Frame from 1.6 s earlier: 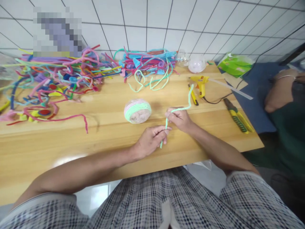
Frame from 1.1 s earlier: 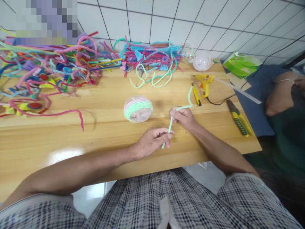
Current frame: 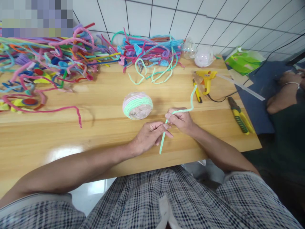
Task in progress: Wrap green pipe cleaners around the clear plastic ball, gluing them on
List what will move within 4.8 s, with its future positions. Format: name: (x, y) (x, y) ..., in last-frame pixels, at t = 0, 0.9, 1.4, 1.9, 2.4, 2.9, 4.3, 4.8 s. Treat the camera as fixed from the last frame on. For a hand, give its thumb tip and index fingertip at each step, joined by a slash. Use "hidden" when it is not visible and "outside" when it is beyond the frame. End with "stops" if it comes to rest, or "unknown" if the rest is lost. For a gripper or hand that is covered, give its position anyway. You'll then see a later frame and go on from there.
light green pipe cleaner: (175, 112) (168, 118) (168, 121) (167, 124) (167, 129) (166, 127) (168, 119) (167, 119)
left hand: (173, 124)/(171, 131) (175, 129)/(175, 128) (176, 135)/(174, 137) (175, 125)/(175, 126) (173, 124)/(172, 127) (167, 128)/(171, 132) (169, 124)/(170, 128) (165, 115)/(172, 125)
right hand: (165, 114)/(173, 125) (168, 111)/(172, 121) (167, 109)/(171, 120) (166, 112)/(168, 119) (162, 116)/(170, 122) (165, 107)/(169, 119) (173, 99)/(175, 113) (174, 99)/(175, 113)

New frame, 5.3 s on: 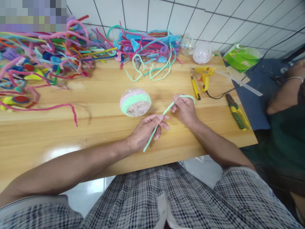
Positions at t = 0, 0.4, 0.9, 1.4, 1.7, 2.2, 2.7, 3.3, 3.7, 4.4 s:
light green pipe cleaner: (165, 113) (166, 114) (165, 113) (167, 113) (169, 113) (170, 114) (166, 115) (164, 127) (161, 137) (159, 132)
left hand: (166, 115)/(168, 121) (170, 119)/(171, 125) (170, 119)/(171, 117) (168, 118)/(172, 119) (172, 123)/(173, 125) (174, 127)/(172, 127) (168, 117)/(169, 121) (170, 121)/(170, 121) (173, 122)/(170, 119) (172, 121)/(167, 119)
right hand: (173, 94)/(174, 109) (176, 91)/(175, 106) (175, 93)/(174, 108) (176, 90)/(175, 105) (178, 89)/(177, 103) (179, 84)/(179, 101) (173, 95)/(174, 109) (168, 99)/(170, 111) (163, 104)/(167, 115) (165, 102)/(167, 111)

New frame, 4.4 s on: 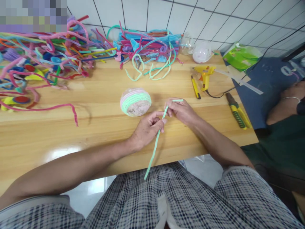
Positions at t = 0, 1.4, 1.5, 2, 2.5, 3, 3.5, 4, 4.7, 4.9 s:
light green pipe cleaner: (159, 131) (158, 145) (158, 145) (169, 129) (195, 106) (170, 71) (163, 78) (165, 81) (164, 80) (163, 80)
left hand: (172, 120)/(168, 119) (167, 129)/(176, 115) (168, 129)/(176, 116) (175, 123)/(171, 114) (182, 39)/(156, 67) outside/(130, 24) (142, 18)/(128, 43) (151, 40)/(140, 51) (147, 32)/(139, 58) (137, 17)/(131, 51)
right hand: (165, 101)/(168, 110) (168, 96)/(173, 108) (169, 95)/(172, 108) (172, 98)/(170, 107) (155, 72)/(159, 98) (142, 38)/(143, 73) (143, 56)/(141, 75) (143, 52)/(145, 73) (144, 59)/(141, 76) (145, 65)/(142, 78)

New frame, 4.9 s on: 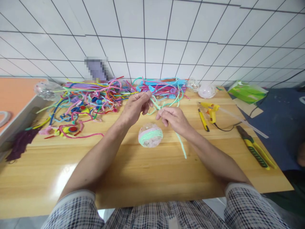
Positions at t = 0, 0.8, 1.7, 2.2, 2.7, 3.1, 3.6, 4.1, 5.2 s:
light green pipe cleaner: (173, 124) (169, 122) (172, 123) (167, 117) (165, 115) (168, 117) (167, 116) (165, 113) (163, 109)
left hand: (156, 92)/(151, 104) (154, 95)/(142, 101) (164, 106)/(155, 108) (158, 96)/(148, 100) (158, 93)/(150, 100) (162, 101)/(159, 100) (162, 100)/(156, 104) (159, 96)/(152, 102) (158, 95)/(152, 100)
right hand: (159, 113)/(157, 120) (160, 113)/(156, 120) (157, 110)/(157, 120) (157, 106)/(160, 113) (157, 106)/(159, 111) (158, 107)/(159, 112) (158, 105)/(160, 111) stops

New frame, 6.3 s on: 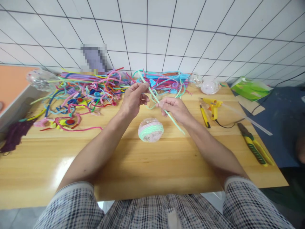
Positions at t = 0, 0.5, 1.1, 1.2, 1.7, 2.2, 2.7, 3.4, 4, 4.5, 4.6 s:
light green pipe cleaner: (159, 103) (161, 95) (186, 114) (186, 115) (182, 116) (177, 112) (179, 112) (172, 136) (173, 137) (169, 135) (170, 135)
left hand: (152, 83)/(145, 90) (147, 73)/(143, 85) (150, 144)/(148, 117) (152, 142)/(149, 117) (157, 140)/(151, 118) (155, 141)/(148, 118) (154, 139)/(142, 113) (165, 157)/(165, 163) (166, 159)/(166, 167) (167, 162)/(166, 166) (167, 162)/(166, 166)
right hand: (156, 103)/(159, 109) (164, 115)/(167, 123) (173, 127)/(176, 126) (173, 127)/(176, 126) (171, 120)/(178, 124) (177, 125)/(178, 124) (175, 129)/(173, 130) (165, 151)/(163, 152) (165, 153)/(162, 154) (166, 147)/(164, 150) (166, 148)/(164, 151)

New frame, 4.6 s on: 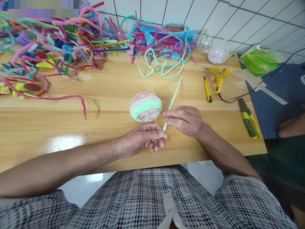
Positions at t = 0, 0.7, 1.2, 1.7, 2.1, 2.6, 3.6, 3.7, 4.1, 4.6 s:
light green pipe cleaner: (172, 104) (179, 85) (183, 83) (186, 88) (174, 100) (170, 104) (184, 78) (191, 78) stops
clear plastic ball wrapped in pink and green: (146, 107) (146, 107) (146, 107) (146, 107) (146, 107) (146, 107) (146, 107) (146, 107) (146, 107) (140, 104)
left hand: (168, 133)/(165, 138) (154, 129)/(152, 140) (136, 100)/(137, 88) unknown
right hand: (165, 121)/(162, 125) (174, 100)/(173, 102) (174, 101)/(168, 101) (173, 103)/(170, 106) (171, 118)/(165, 118) (169, 126)/(160, 126) (178, 102)/(171, 101) (173, 112)/(164, 110) unknown

